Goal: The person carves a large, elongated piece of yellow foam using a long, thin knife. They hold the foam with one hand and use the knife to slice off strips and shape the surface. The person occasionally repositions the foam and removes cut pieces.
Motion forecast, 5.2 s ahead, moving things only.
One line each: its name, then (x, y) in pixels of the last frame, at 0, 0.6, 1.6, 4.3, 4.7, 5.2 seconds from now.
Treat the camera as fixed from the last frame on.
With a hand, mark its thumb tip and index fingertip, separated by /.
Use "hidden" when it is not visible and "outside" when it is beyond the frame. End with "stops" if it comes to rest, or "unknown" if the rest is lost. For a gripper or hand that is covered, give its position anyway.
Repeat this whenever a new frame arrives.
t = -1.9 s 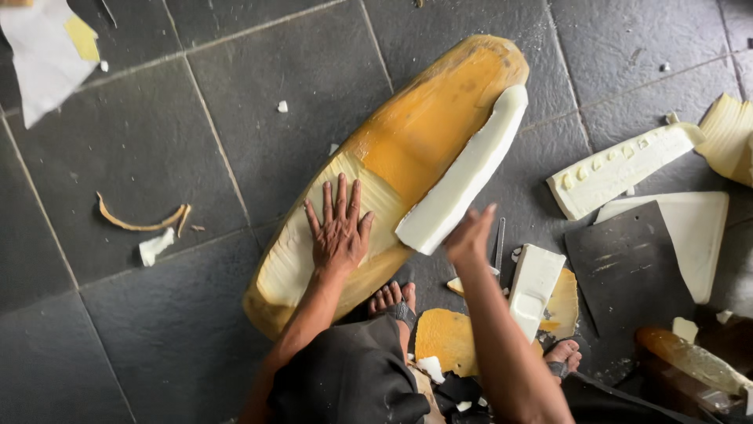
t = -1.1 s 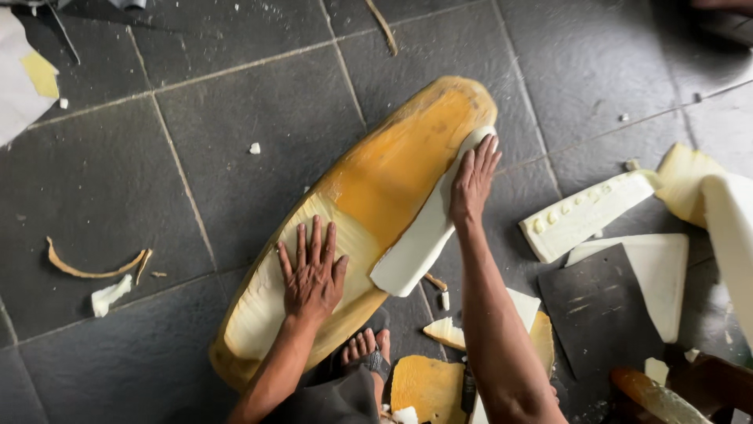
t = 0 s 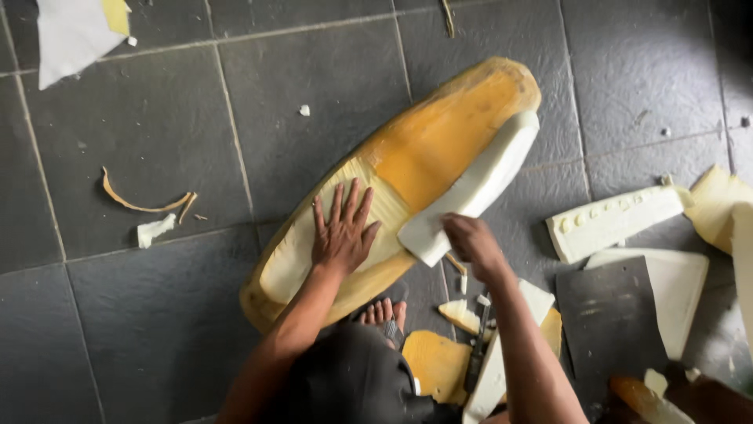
large yellow foam seat with white side padding: (388, 198) (397, 190) (404, 171) (485, 113) (446, 122) (388, 174)
left hand: (379, 231)/(371, 196) (395, 236)/(382, 199) (398, 226)/(381, 192) outside unknown
right hand: (450, 225)/(440, 239) (496, 164)/(506, 179) (500, 103)/(531, 87) unknown

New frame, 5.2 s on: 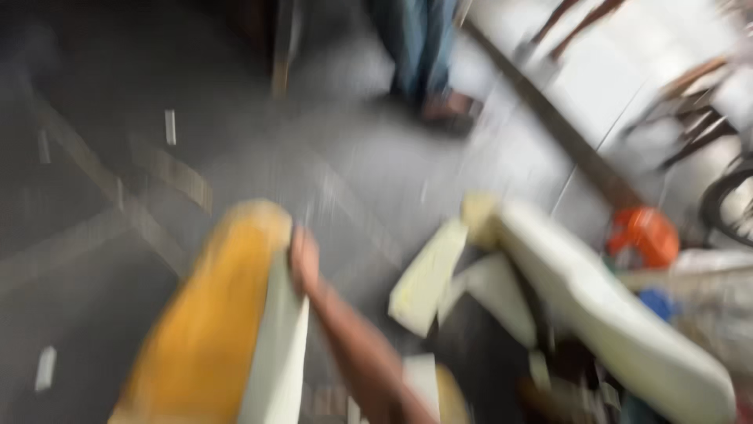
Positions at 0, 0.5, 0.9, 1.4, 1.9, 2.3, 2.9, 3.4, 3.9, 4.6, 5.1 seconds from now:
large yellow foam seat with white side padding: (212, 347) (199, 401) (203, 407) outside outside outside outside outside outside outside outside
long thin knife: (409, 416) (409, 416) (409, 416) (409, 416) (409, 416) (409, 416) (409, 416) (409, 416) outside (368, 335) (288, 274)
right hand: (296, 234)/(294, 229) (296, 260)/(301, 245) (327, 318)/(278, 314) outside outside/(413, 417) outside outside/(429, 419) outside outside (351, 381)/(346, 345) (292, 317)/(295, 284)

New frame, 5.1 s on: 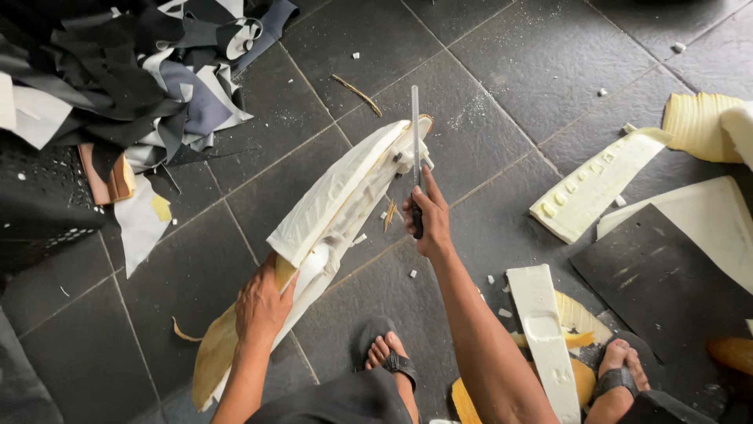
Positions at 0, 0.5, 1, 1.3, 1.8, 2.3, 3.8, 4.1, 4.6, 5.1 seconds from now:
large yellow foam seat with white side padding: (312, 245) (312, 238) (312, 237) (314, 238) (311, 245) (303, 241) (303, 249) (298, 250) (295, 247) (298, 261)
long thin knife: (416, 163) (406, 157) (390, 144) (380, 159) (364, 169) (343, 229) (315, 283) (299, 294) (273, 268) (308, 302)
right hand: (417, 195)/(424, 177) (407, 197)/(411, 178) (394, 182)/(398, 162) (385, 205)/(387, 180) (372, 214)/(377, 189) (358, 281)/(362, 252) (337, 299)/(340, 267) (334, 334)/(332, 302) (320, 320)/(318, 301) (349, 337)/(341, 305)

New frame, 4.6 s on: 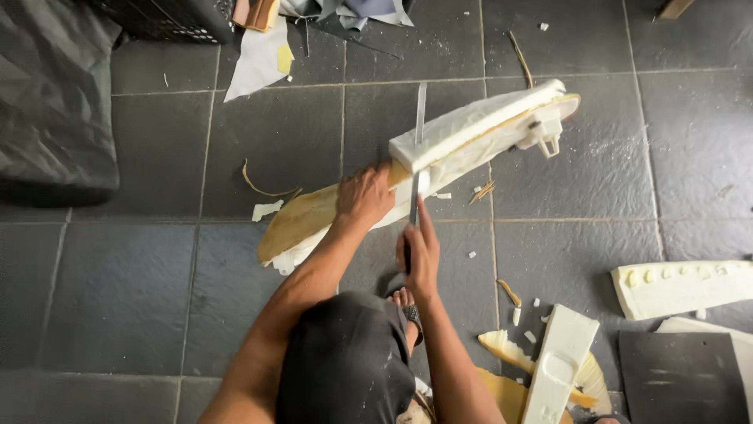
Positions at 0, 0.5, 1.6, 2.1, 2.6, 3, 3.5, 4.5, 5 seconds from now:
large yellow foam seat with white side padding: (414, 171) (411, 184) (426, 236) (556, 353) (472, 235) (457, 217) (467, 205) (472, 197) (473, 195)
long thin knife: (415, 177) (414, 222) (652, 394) (595, 358) (548, 328) (544, 316) (543, 250) (611, 202) (615, 198)
long thin white foam strip: hidden (478, 158) (563, 295) stops
left hand: (399, 194)/(390, 181) (399, 201)/(390, 180) (421, 296)/(426, 271) unknown
right hand: (408, 245)/(414, 228) (415, 274)/(422, 244) (593, 394)/(611, 393) unknown

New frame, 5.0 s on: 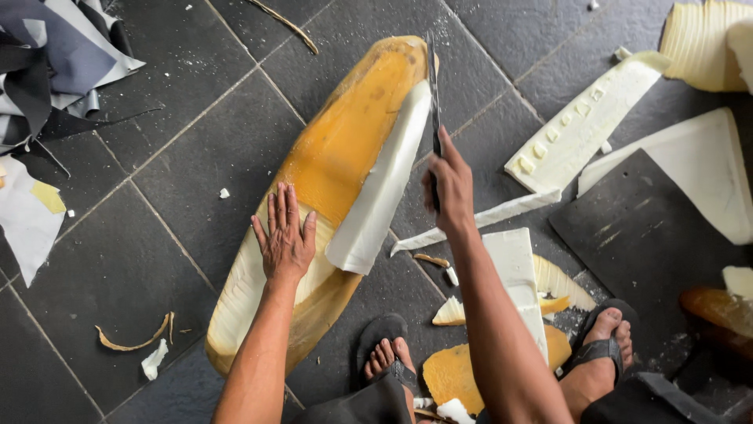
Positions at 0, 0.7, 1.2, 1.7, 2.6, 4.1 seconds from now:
long thin knife: (435, 118) (430, 160) (425, 164) (411, 134) (405, 221) (430, 244)
left hand: (313, 222)/(292, 195) (317, 213)/(291, 190) (317, 210)/(292, 189) stops
right hand: (433, 166)/(439, 138) (434, 212)/(439, 181) (430, 215)/(432, 183) (417, 180)/(421, 149) (410, 273)/(414, 236) (445, 313)/(446, 269)

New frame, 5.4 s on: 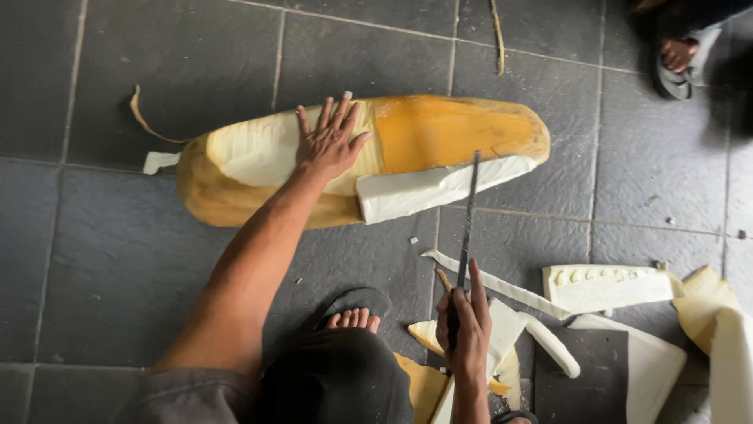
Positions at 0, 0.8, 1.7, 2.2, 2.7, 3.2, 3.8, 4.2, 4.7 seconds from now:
large yellow foam seat with white side padding: (362, 159) (364, 161) (377, 150) (386, 142) (384, 141) (389, 142) (393, 140) stops
long thin knife: (467, 236) (446, 206) (448, 193) (451, 169) (433, 207) (427, 188) (412, 213) (401, 216) (401, 175)
left hand: (368, 140)/(358, 110) (370, 142)/(359, 113) (375, 134)/(366, 105) (380, 128)/(371, 98) (379, 125)/(370, 97) (383, 126)/(371, 98) (387, 124)/(374, 97) stops
right hand: (462, 299)/(476, 267) (448, 253)/(452, 228) (446, 249)/(457, 223) (446, 221)/(459, 197) (426, 264)/(432, 236) (425, 239)/(398, 240) (394, 278)/(394, 283) (382, 279)/(384, 273) (392, 222)/(406, 195)

